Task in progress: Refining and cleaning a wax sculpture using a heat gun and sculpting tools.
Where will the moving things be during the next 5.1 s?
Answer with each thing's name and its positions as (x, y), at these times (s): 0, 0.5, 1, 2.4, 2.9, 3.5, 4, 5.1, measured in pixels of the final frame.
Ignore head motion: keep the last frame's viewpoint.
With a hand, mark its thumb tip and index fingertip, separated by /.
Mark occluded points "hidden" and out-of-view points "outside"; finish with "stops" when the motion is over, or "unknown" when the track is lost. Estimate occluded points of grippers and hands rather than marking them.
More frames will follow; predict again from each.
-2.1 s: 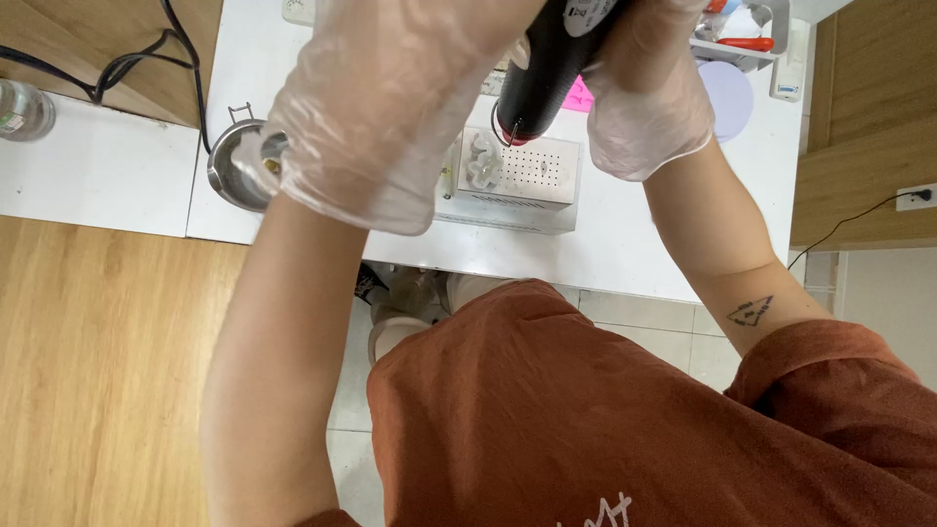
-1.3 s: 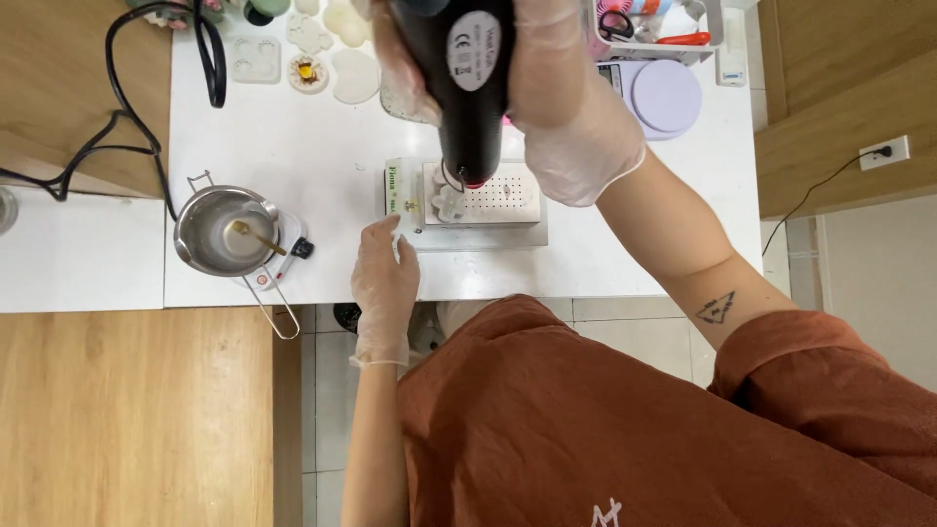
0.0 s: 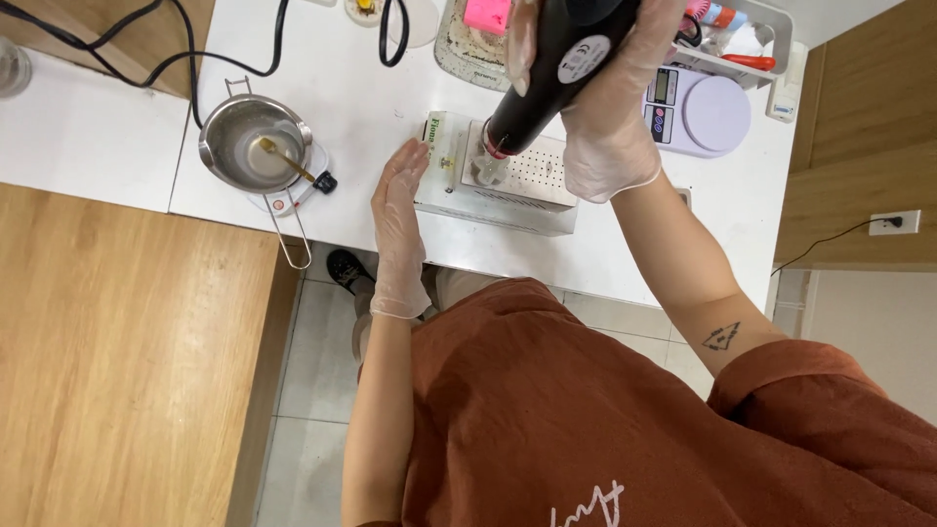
black heat gun with red nozzle: (559, 66) (541, 78) (549, 76) (568, 56) (543, 64) stops
right hand: (669, 19)/(535, 55) (651, 37)/(520, 48) (651, 37)/(524, 59) (648, 85)/(565, 105) (661, 13)/(527, 62) (663, 22)/(522, 71) (671, 31)/(532, 76) (657, 23)/(523, 66)

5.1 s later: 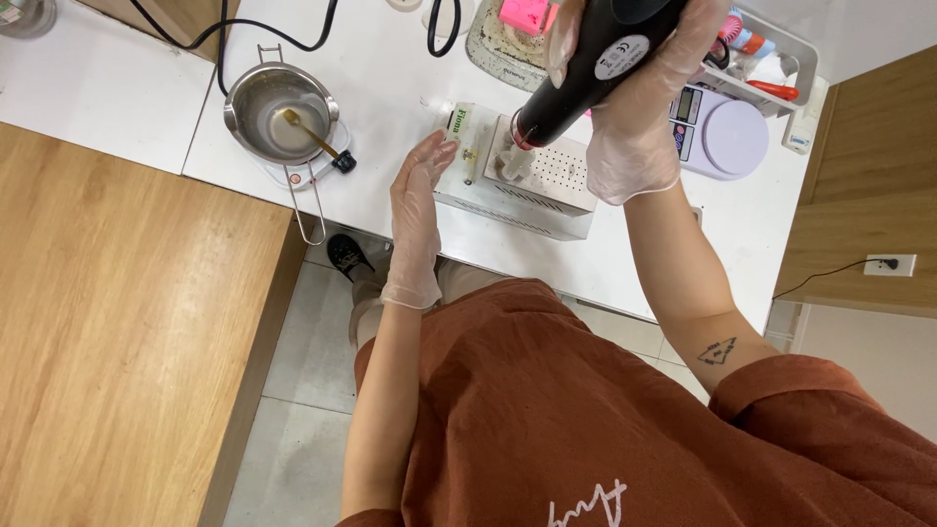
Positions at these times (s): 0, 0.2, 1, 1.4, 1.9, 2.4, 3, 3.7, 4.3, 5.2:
black heat gun with red nozzle: (597, 59) (607, 62) (620, 39) (614, 38) (612, 43) (603, 46) (605, 46) (624, 42) (645, 29) (80, 329)
right hand: (731, 26)/(576, 57) (740, 23)/(587, 57) (687, 81)/(602, 89) (691, 121)/(613, 120) (715, 14)/(590, 35) (693, 11)/(582, 29) (710, 12)/(594, 29) (736, 4)/(611, 22) (737, 0)/(591, 20) (348, 429)/(287, 342)

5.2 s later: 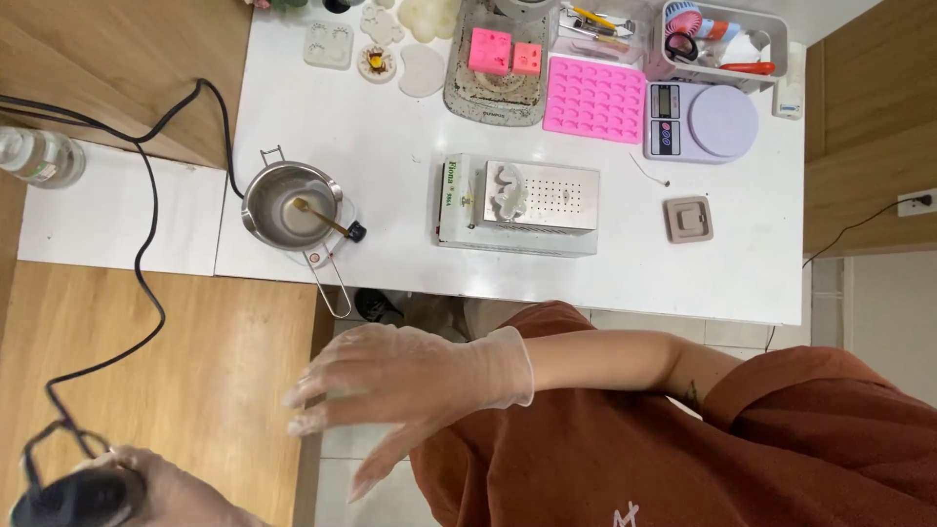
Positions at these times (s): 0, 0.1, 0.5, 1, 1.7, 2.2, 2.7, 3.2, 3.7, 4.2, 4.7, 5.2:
black heat gun with red nozzle: (144, 436) (124, 454) (177, 441) (196, 439) (220, 434) stops
thin candle wick with metal tab: (473, 209) (473, 209) (473, 209) (473, 209) (473, 209) (473, 209) (467, 203) (512, 225) (562, 250) (618, 278) (604, 301) (664, 214)
right hand: (363, 500)/(297, 430) (381, 482)/(334, 417) (444, 415)/(427, 375) (475, 390)/(463, 361) (527, 350)/(517, 337) (546, 355)/(535, 340) (583, 325)/(574, 315) (596, 323)/(585, 315) (612, 295)/(581, 277) (627, 269)/(615, 268) (612, 318)/(602, 309) (664, 219)/(665, 218)

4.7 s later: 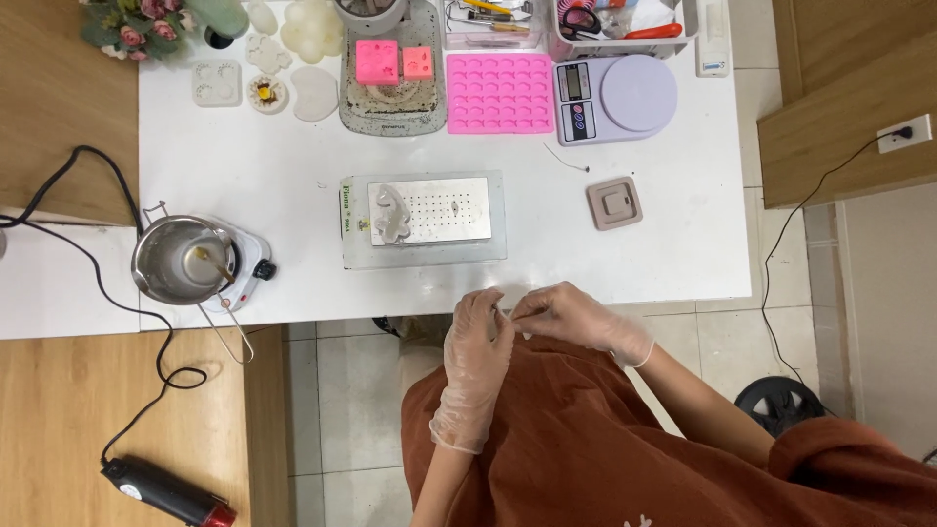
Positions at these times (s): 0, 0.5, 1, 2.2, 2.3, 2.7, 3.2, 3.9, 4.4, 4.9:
small whitish irregular wax mold piece: (389, 214) (389, 214) (389, 214) (404, 200) (407, 199) (410, 205) (409, 206) (412, 205) stops
thin candle wick with metal tab: (508, 315) (594, 200) (563, 170) stops
left hand: (505, 319)/(497, 294) (509, 314)/(500, 286) (517, 315)/(506, 289) (461, 349)/(447, 327) stops
right hand: (521, 330)/(514, 321) (589, 208)/(593, 206) (568, 182)/(583, 172) (430, 244)/(382, 147) (429, 244)/(383, 145) (427, 246)/(382, 153) (423, 248)/(377, 154) (422, 245)/(378, 154) stops

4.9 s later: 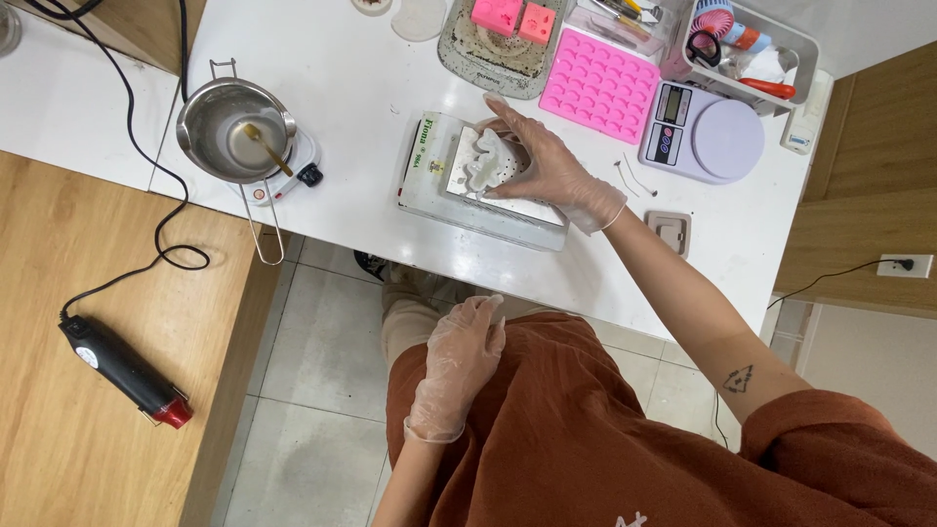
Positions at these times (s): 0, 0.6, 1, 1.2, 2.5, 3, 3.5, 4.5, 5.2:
small whitish irregular wax mold piece: (488, 161) (506, 163) (521, 170) (527, 172) (533, 185) stops
yellow sculpting tool with white tips: hidden hidden hidden hidden outside (612, 4) outside (521, 242) (512, 230)
right hand: (491, 205)/(490, 93) (506, 207)/(510, 94) (520, 212)/(526, 102) (525, 214)/(531, 108) outside (641, 3)/(636, 3) outside (505, 232)/(506, 230) (491, 218)/(498, 230)

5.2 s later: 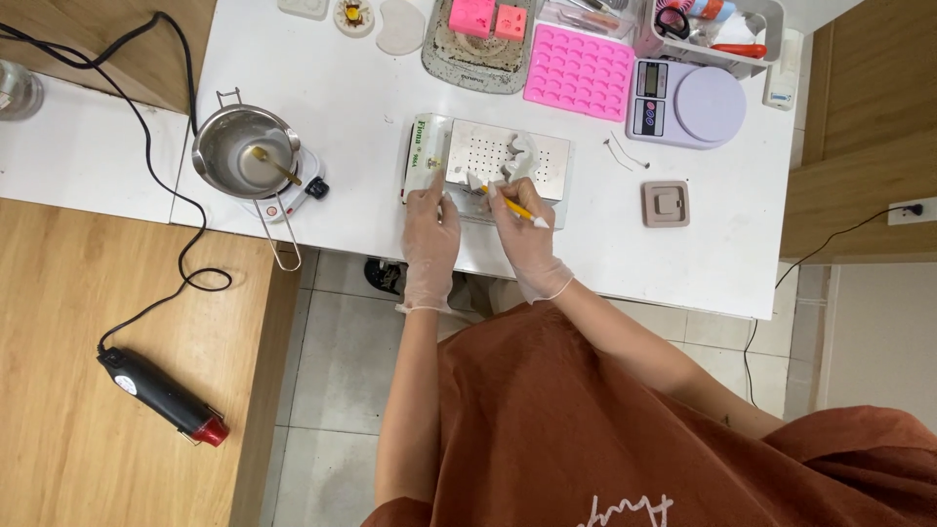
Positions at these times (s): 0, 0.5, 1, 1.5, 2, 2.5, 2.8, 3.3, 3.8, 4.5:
yellow sculpting tool with white tips: (511, 203) (503, 202) (497, 207) (473, 216) (475, 223) (476, 225) (437, 223) (291, 183) (401, 170) (511, 227)
left hand: (444, 200)/(438, 170) (452, 201)/(451, 163) (453, 201)/(449, 160) (453, 202)/(455, 161) (456, 203)/(456, 158) (451, 205)/(454, 162) (408, 210)/(390, 167) (260, 216)/(220, 160) (239, 191)/(233, 165) (478, 225)/(458, 203)
right hand: (489, 191)/(497, 201) (481, 190)/(491, 198) (476, 193)/(485, 199) (468, 207)/(471, 201) (466, 210)/(472, 209) (464, 203)/(473, 211) (414, 203)/(423, 201) (256, 180)/(275, 184) (360, 157)/(378, 163) (495, 216)/(503, 220)

